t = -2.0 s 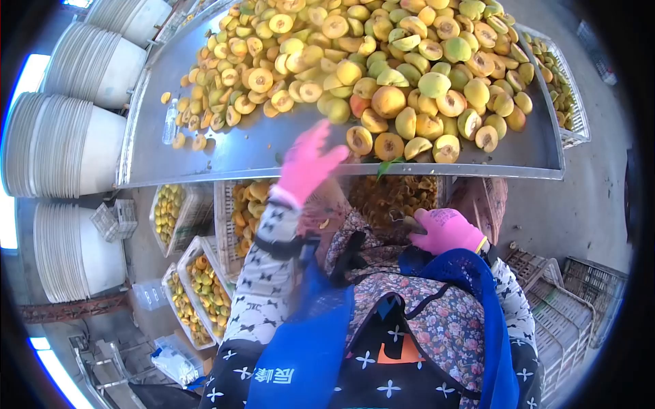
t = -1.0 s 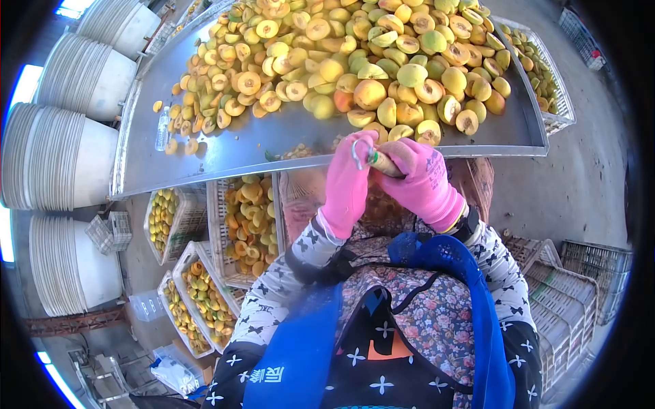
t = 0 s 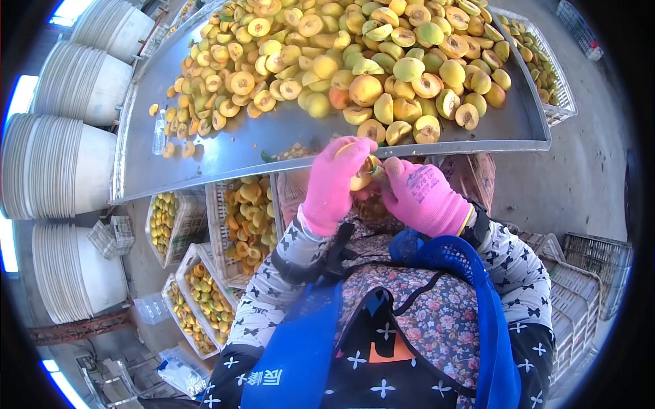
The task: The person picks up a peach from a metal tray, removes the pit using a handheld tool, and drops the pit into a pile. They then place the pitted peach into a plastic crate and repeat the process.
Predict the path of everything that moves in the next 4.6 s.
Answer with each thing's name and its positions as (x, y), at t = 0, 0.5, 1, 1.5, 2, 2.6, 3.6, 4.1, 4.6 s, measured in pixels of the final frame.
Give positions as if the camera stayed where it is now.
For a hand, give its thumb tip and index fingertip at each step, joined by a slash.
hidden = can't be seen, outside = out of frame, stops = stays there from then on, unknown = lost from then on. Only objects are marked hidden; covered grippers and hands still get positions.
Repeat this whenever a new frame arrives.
metal pitting tool with wooden handle: (380, 173) (366, 193) (401, 211) (423, 195) (386, 174) (375, 137) (362, 158) (357, 181) (414, 202)
yellow peach half: (361, 172) (362, 165) (276, 213) hidden hidden hidden hidden hidden hidden
yellow peach half: (318, 106) (318, 106) (318, 106) (319, 105) (295, 134) (340, 148) (342, 154) (350, 147) hidden
left hand: (362, 147)/(371, 147) (343, 133)/(363, 145) (286, 188)/(284, 178) (321, 120)/(321, 93) (268, 124)/(292, 105) (320, 135)/(342, 110) (337, 135)/(338, 111) (335, 123)/(347, 114) (281, 191)/(280, 179)
right hand: (383, 191)/(388, 171) (356, 223)/(359, 223) (408, 222)/(407, 207) (425, 209)/(435, 198) (395, 193)/(392, 169) (361, 160)/(366, 133) (369, 174)/(377, 157) (347, 208)/(351, 203) (415, 210)/(424, 197)

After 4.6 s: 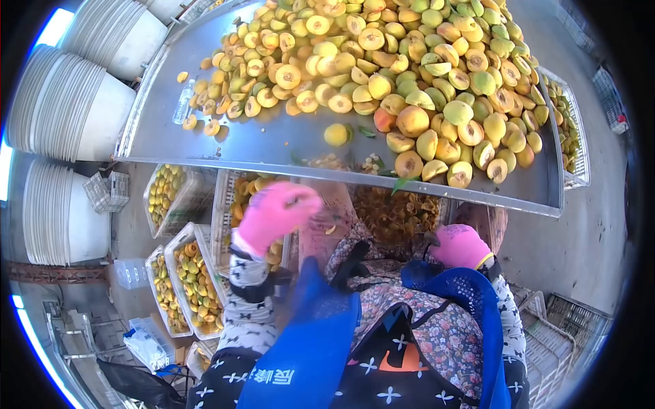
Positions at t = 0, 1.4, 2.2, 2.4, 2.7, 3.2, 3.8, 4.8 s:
metal pitting tool with wooden handle: (431, 238) (398, 202) (395, 211) (394, 220) (407, 240) (419, 238) (384, 199) (393, 198)
yellow peach half: (336, 134) (391, 198) (388, 189) (396, 196) (378, 209) hidden hidden hidden
yellow peach half: (341, 103) (341, 103) (341, 103) (341, 103) (341, 103) (305, 101) (339, 165) (379, 185)
left hand: (318, 203)/(317, 190) (387, 184)/(391, 173) (382, 160)/(397, 167) (386, 157)/(405, 183) (388, 191)/(384, 201) (306, 102)/(291, 83) (335, 160)/(343, 144) (359, 168)/(373, 159)
right hand: (431, 246)/(441, 236) (395, 224)/(403, 206) (385, 238)/(387, 227) (381, 247)/(383, 247) (403, 264)/(405, 264) (419, 253)/(430, 242) (377, 217)/(386, 191) (390, 214)/(397, 197)

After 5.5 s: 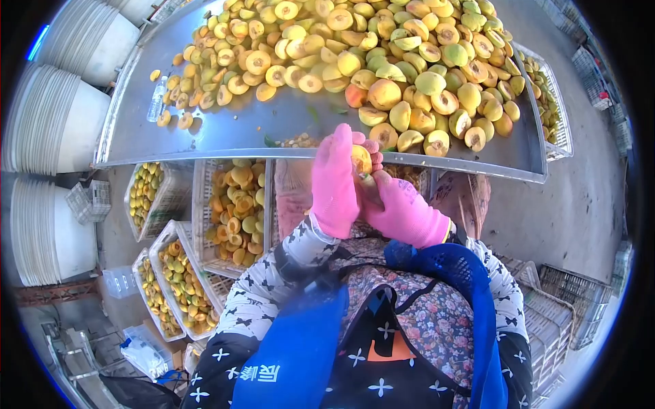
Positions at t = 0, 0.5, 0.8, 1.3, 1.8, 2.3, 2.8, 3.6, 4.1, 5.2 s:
metal pitting tool with wooden handle: (368, 186) (379, 190) (383, 198) (401, 203) (424, 186) (400, 178) (384, 172) (361, 183) (407, 185) (393, 186)
yellow peach half: (359, 161) (365, 168) (333, 170) (290, 173) hidden hidden hidden hidden hidden hidden
left hand: (340, 133)/(357, 135) (355, 135)/(374, 142) (378, 143)/(387, 158) (282, 153)/(292, 153) (299, 236)/(297, 225) (326, 268)/(326, 265) (327, 234)/(325, 229) (300, 219)/(306, 211) (250, 159)/(238, 152) (219, 237)/(211, 233)
right hand: (363, 202)/(369, 164) (370, 214)/(367, 211) (377, 220)/(378, 224) (400, 213)/(407, 204) (418, 200)/(424, 191) (391, 196)/(402, 187) (378, 186)/(385, 173) (354, 198)/(362, 185) (398, 201)/(401, 182) (384, 200)/(389, 181)

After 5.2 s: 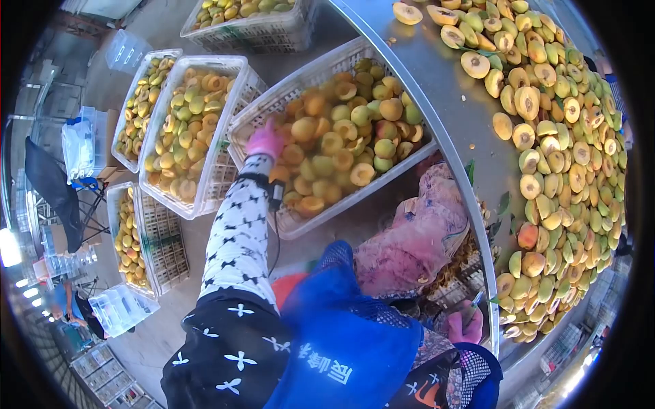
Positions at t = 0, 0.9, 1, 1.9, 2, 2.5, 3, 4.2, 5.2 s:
metal pitting tool with wooden handle: (469, 312) (467, 299) (467, 299) (553, 294) (577, 254) (556, 94) (559, 105) (566, 190) (517, 350)
left hand: (281, 135)/(274, 120) (408, 143)/(415, 108) (396, 124)/(396, 97) (496, 33)/outside (477, 29)/(450, 0) outside outside (562, 155)/(555, 134) (514, 157)/(522, 144)
right hand: (455, 313)/(468, 302) (452, 305)/(464, 292) (452, 300)/(464, 289) (545, 295)/(558, 285) (571, 256)/(584, 242) (558, 102)/(555, 82) (559, 112)/(557, 95) (567, 203)/(566, 190) (510, 345)/(528, 336)

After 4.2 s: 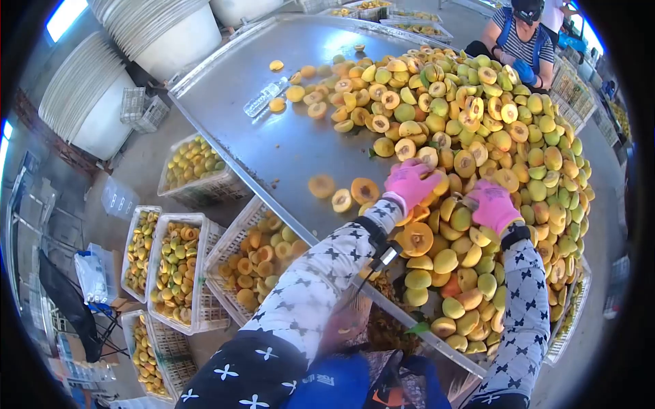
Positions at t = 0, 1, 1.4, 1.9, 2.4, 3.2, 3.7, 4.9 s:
metal pitting tool with wooden handle: (468, 201) (475, 366) (449, 376) (443, 377) (458, 362) (456, 357) (439, 365) (417, 369)
yellow peach half: hidden hidden hidden (418, 275) (432, 363) (434, 368) (437, 358) (433, 363)
left hand: (437, 181)/(429, 167) (395, 215)/(402, 199) (424, 260)/(425, 226) (414, 288)/(422, 267) (429, 357)/(446, 324) (442, 369)/(454, 350) (442, 344)/(461, 337) (450, 340)/(448, 353)
right hand: (476, 211)/(469, 201) (464, 365)/(477, 349) (438, 378)/(452, 364) (425, 382)/(433, 372) (437, 374)/(441, 359) (439, 372)/(452, 356) (425, 375)/(445, 364) (401, 381)/(408, 371)

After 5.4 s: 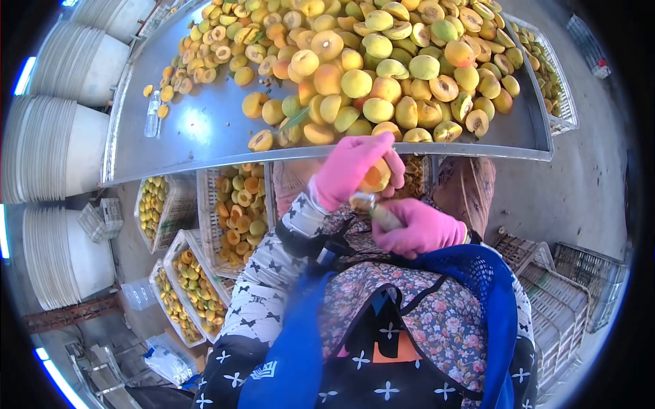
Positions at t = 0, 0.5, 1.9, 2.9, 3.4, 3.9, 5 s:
metal pitting tool with wooden handle: (380, 214) (412, 175) (384, 168) (380, 182) (414, 206) (425, 205) (399, 166)
yellow peach half: (261, 141) (261, 141) (356, 157) (376, 155) (296, 211) hidden hidden
yellow peach half: hidden hidden (286, 132) (286, 132) (286, 132) (292, 129) (373, 159)
left hand: (389, 134)/(399, 168) (244, 150)/(230, 136) (342, 139)/(357, 117) (365, 116)/(384, 134) (301, 185)/(306, 192) (300, 136)/(288, 121) (375, 144)/(372, 114)
right hand: (380, 239)/(380, 237) (412, 191)/(418, 178) (382, 185)/(391, 166) (375, 216)/(372, 211) (415, 218)/(421, 207) (427, 223)/(430, 206) (394, 187)/(405, 154)

